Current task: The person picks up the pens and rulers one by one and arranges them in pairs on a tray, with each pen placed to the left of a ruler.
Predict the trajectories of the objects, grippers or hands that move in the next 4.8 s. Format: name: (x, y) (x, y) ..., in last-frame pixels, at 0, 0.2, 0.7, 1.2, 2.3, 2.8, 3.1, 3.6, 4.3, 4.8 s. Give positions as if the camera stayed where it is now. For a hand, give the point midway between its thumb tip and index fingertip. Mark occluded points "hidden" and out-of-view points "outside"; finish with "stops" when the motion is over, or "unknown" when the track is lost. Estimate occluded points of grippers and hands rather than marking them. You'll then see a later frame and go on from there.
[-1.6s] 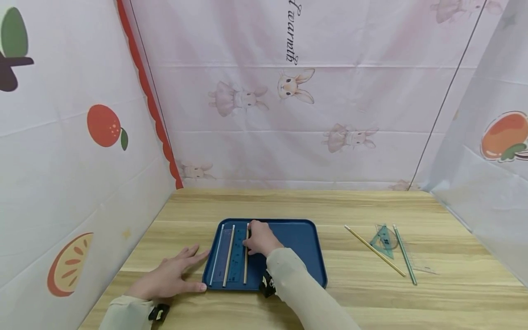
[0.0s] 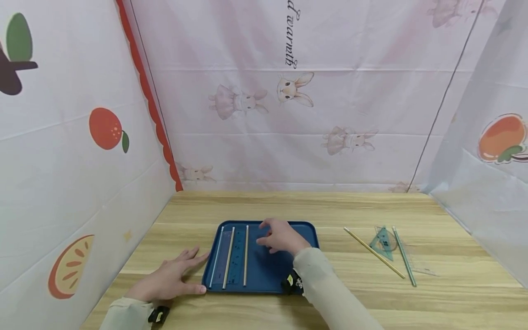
right hand: (254, 235) (258, 234) (271, 232) (281, 233) (311, 223) (334, 216) (343, 216) (359, 219) (374, 225) (378, 232)

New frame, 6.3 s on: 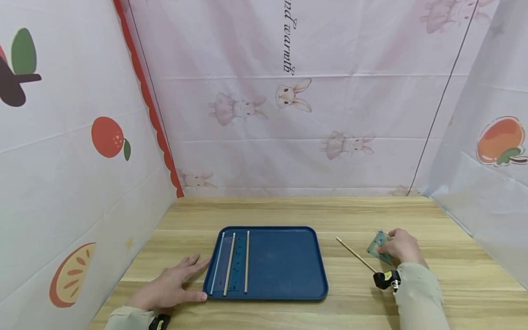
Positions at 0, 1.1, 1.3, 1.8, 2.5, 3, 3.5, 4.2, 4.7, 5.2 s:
teal triangle ruler: (380, 247) (380, 246) (380, 244) (378, 244) (377, 243) (376, 244) (378, 237) (365, 230) (348, 231) (336, 232)
right hand: (380, 243) (376, 242) (376, 244) (374, 243) (376, 237) (376, 238) (378, 231) (364, 224) (347, 224) (336, 226)

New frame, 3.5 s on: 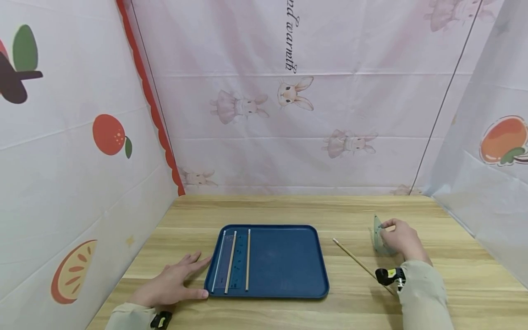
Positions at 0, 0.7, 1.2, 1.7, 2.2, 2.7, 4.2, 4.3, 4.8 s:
teal triangle ruler: (380, 237) (367, 229) (351, 230) (339, 231) (328, 234) (322, 236) (290, 248) (287, 249) (275, 255)
right hand: (379, 230) (366, 223) (348, 223) (338, 226) (326, 229) (319, 232) (287, 243) (284, 244) (272, 251)

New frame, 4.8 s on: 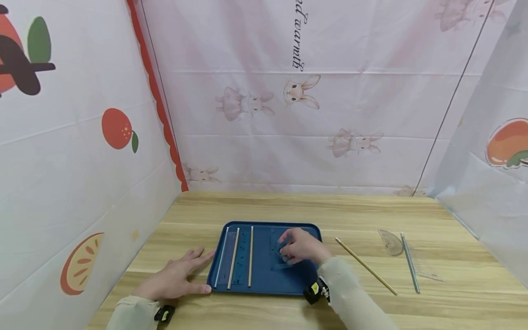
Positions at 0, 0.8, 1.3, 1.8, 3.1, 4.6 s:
teal triangle ruler: (279, 253) (268, 257) (266, 260) (265, 261) (261, 265) (262, 265)
right hand: (276, 248) (266, 253) (265, 256) (262, 255) (258, 259) (295, 241)

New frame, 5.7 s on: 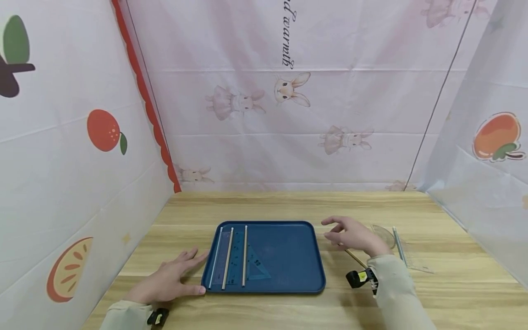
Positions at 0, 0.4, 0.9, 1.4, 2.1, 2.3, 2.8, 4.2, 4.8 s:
yellow pencil: (358, 260) (358, 260) (358, 260) (358, 260) (359, 260) (358, 260) (355, 257) (341, 250) (328, 244)
right hand: (318, 229) (336, 233) (342, 240) (341, 247) (339, 248) (338, 247) (337, 240) (331, 226) (322, 223)

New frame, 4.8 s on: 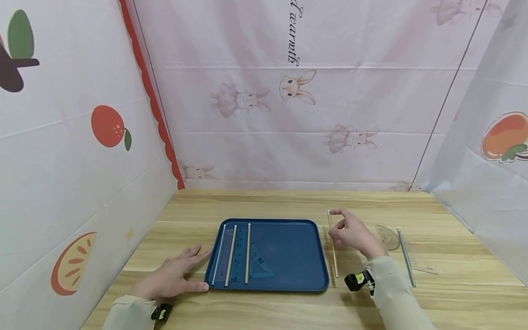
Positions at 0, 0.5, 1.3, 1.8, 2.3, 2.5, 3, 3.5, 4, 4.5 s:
yellow pencil: (332, 244) (319, 244) (297, 247) (285, 248) (278, 250) (276, 250) (271, 251) stops
right hand: (326, 223) (312, 222) (290, 226) (278, 229) (271, 231) (269, 232) (264, 232) (262, 233) (263, 233) (267, 233)

